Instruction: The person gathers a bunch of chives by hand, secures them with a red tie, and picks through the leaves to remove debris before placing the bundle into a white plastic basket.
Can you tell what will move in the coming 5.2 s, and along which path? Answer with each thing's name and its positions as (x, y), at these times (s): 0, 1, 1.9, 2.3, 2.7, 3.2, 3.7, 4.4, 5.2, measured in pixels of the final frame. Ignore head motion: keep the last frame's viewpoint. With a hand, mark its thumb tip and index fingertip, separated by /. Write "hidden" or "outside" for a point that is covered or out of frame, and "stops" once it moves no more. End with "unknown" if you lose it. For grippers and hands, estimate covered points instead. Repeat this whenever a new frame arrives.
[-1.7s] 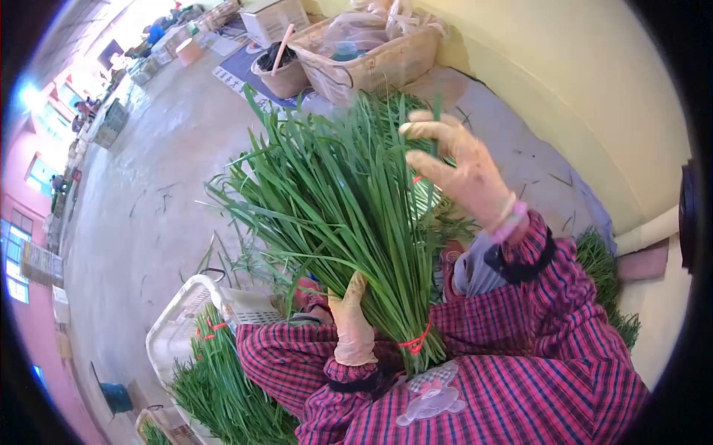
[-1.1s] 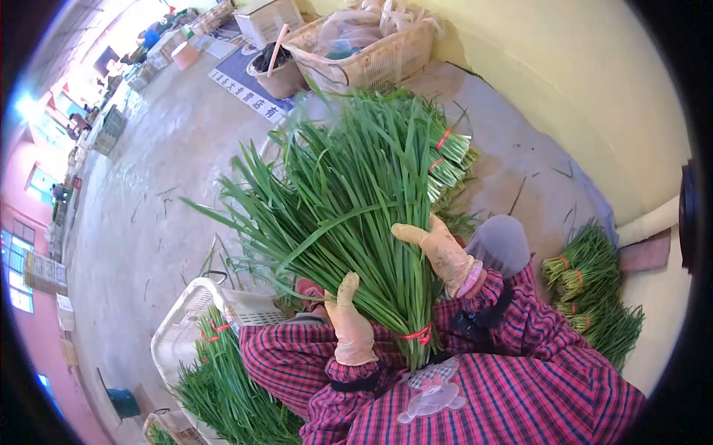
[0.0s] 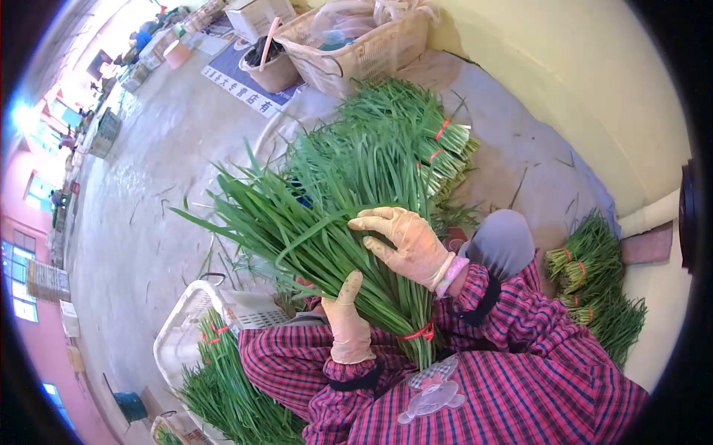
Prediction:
chive bunch with knotted red tie: (351, 247) (358, 240) (352, 237) (353, 234) (352, 241) (361, 242) (368, 241) (367, 245) (360, 238)
left hand: (357, 275)/(340, 258) (350, 280)/(342, 263) (333, 273)/(335, 259) stops
right hand: (368, 243)/(356, 222) (438, 207)/(425, 196) (443, 211)/(449, 187) (379, 219)/(371, 196) (370, 240)/(368, 222) (377, 208)/(358, 178) (372, 197)/(366, 187) (351, 214)/(337, 199) (383, 236)/(385, 226)

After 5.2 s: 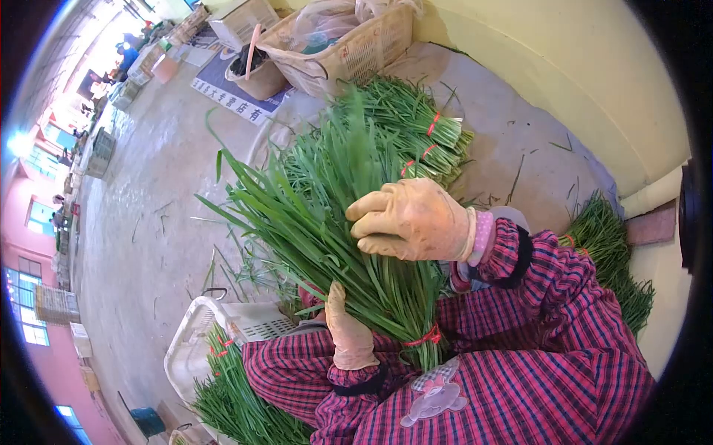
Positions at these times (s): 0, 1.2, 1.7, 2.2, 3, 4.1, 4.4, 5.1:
chive bunch with knotted red tie: (351, 247) (326, 229) (345, 245) (341, 247) (319, 243) (322, 252) (322, 248) (323, 255)
left hand: (331, 285)/(343, 265) (345, 285)/(339, 264) (325, 289)/(325, 270) (336, 285)/(326, 267) (309, 301)/(314, 271) (330, 319)/(319, 285) (331, 313)/(319, 279) (327, 310)/(318, 280)
right hand: (369, 250)/(370, 239) (359, 297)/(363, 246) (383, 257)/(379, 240) (389, 217)/(400, 161) (415, 277)/(411, 247) (356, 194)/(358, 177) (344, 172)/(349, 174) (363, 209)/(348, 213)

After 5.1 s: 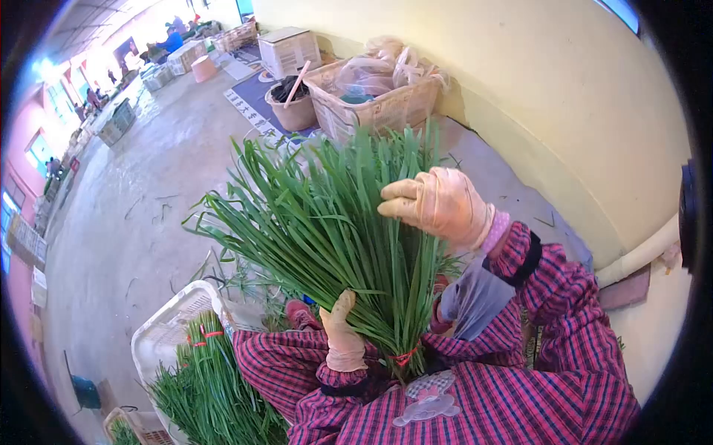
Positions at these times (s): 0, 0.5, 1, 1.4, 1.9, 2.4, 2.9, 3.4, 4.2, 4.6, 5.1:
chive bunch with knotted red tie: (351, 250) (357, 250) (339, 242) (333, 251) (296, 251) (375, 253) stops
left hand: (346, 295)/(339, 273) (343, 292)/(335, 274) (358, 292)/(339, 270) (352, 274)/(334, 254) (256, 234)/(267, 218) (284, 233)/(292, 225) (379, 289)/(395, 279) (371, 288)/(387, 279) (375, 293)/(379, 284) (365, 295)/(377, 290) (366, 288)/(379, 285)
right hand: (404, 208)/(395, 208) (448, 152)/(448, 133) (384, 305)/(378, 278) (384, 321)/(374, 296) (420, 305)/(417, 257) (432, 302)/(404, 309) (411, 336)/(403, 311) (427, 286)/(424, 268) (411, 285)/(412, 267) (427, 241)/(433, 239) (418, 235)/(420, 236)

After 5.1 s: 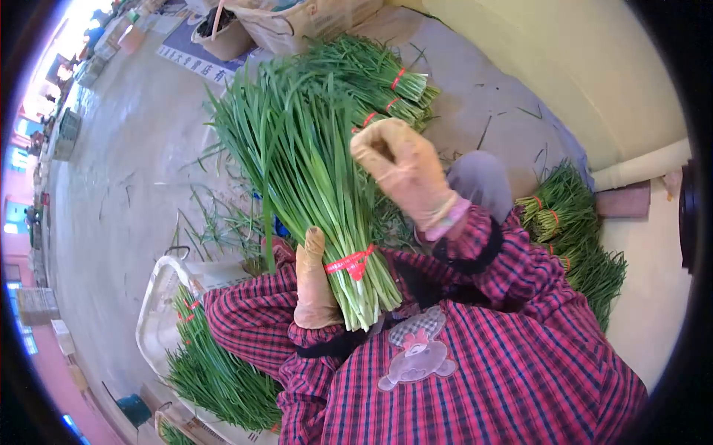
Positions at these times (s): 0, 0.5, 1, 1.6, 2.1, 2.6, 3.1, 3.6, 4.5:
chive bunch with knotted red tie: (312, 184) (304, 173) (292, 193) (259, 205) (254, 206) (293, 166) (245, 214) (241, 214) (388, 234)
left hand: (311, 229)/(333, 216) (278, 232)/(293, 201) (264, 225)/(334, 177) (271, 214)/(277, 201) (255, 224)/(269, 201) (289, 220)/(334, 199) (256, 231)/(282, 206) (235, 243)/(260, 208) (241, 230)/(245, 206)
right hand: (360, 148)/(365, 148) (368, 241)/(346, 228) (387, 242)/(338, 261) (345, 288)/(351, 225) (323, 271)/(316, 237) (368, 211)/(341, 223) (346, 268)/(335, 241) (371, 311)/(368, 303) (437, 256)/(419, 281)

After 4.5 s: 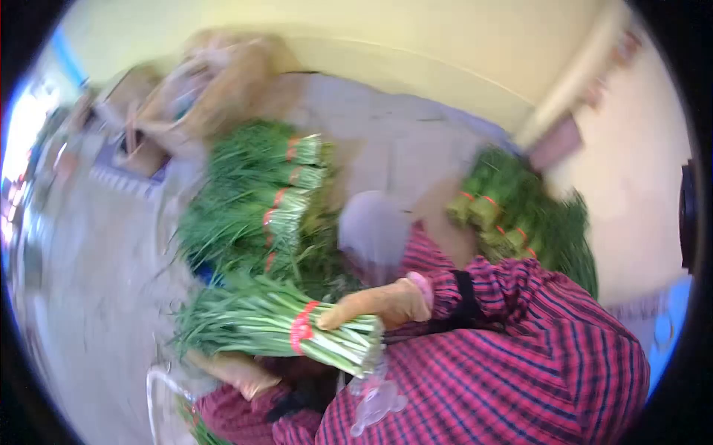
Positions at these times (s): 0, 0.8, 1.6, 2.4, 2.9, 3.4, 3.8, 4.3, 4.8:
chive bunch with knotted red tie: (273, 320) (530, 151) (498, 173) stops
chive bunch with red band: (265, 147) (265, 147) (265, 147) (261, 155) (246, 298) (245, 277) (243, 274) (238, 273) (236, 274)
left hand: (199, 338)/(198, 316) (219, 316)/(217, 302) (223, 305)/(234, 291) (236, 286)/(248, 274) (216, 327)/(222, 301) (228, 324)/(224, 315) (231, 315)/(226, 309) (241, 309)/(237, 302) (236, 316)/(231, 305)
right hand: (326, 321)/(326, 342) (510, 172)/(514, 174) (337, 159)/(339, 142) (275, 138)/(271, 157) (282, 300)/(273, 262) (238, 270)/(241, 254) (246, 264)/(249, 243) (189, 310)/(178, 309) (211, 305)/(195, 293)

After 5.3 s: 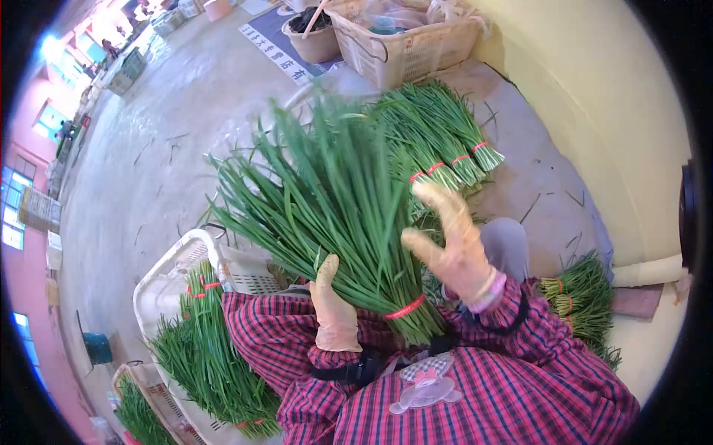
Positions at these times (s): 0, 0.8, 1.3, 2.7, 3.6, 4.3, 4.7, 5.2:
chive bunch with red band: (348, 228) (355, 209) (359, 219) (342, 216) (358, 197) (338, 334) (334, 339) (337, 329)
left hand: (335, 259)/(337, 242) (344, 259)/(349, 240) (335, 248)/(328, 240) (330, 247)/(319, 236) (337, 234)/(330, 218) (299, 364)/(296, 336) (318, 364)/(316, 341) (324, 358)/(322, 339)
right hand: (408, 238)/(423, 189) (400, 265)/(386, 225) (404, 216)/(400, 208) (390, 240)/(398, 193) (402, 205)/(380, 214) (391, 412)/(374, 414) (385, 354)/(373, 337) (369, 321)/(375, 304)

